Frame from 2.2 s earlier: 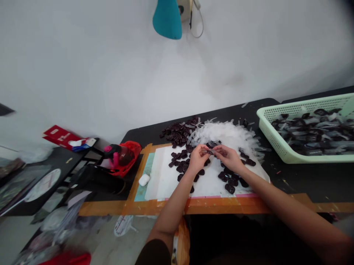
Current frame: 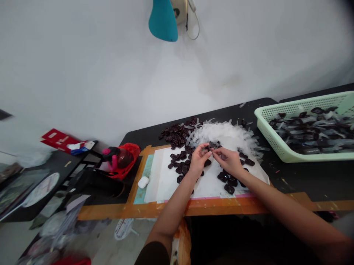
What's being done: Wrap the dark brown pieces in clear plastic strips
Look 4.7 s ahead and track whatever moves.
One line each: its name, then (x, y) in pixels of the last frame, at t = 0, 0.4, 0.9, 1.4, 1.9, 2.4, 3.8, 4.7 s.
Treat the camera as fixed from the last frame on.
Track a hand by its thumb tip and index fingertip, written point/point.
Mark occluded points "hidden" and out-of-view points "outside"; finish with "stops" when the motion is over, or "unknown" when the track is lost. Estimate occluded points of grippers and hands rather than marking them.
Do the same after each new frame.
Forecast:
left hand: (212, 153)/(209, 145) (214, 154)/(210, 147) (211, 153)/(212, 152) (210, 151)/(207, 149) (216, 154)/(212, 151) (214, 153)/(212, 149) (215, 155)/(213, 153) (209, 156)/(210, 156)

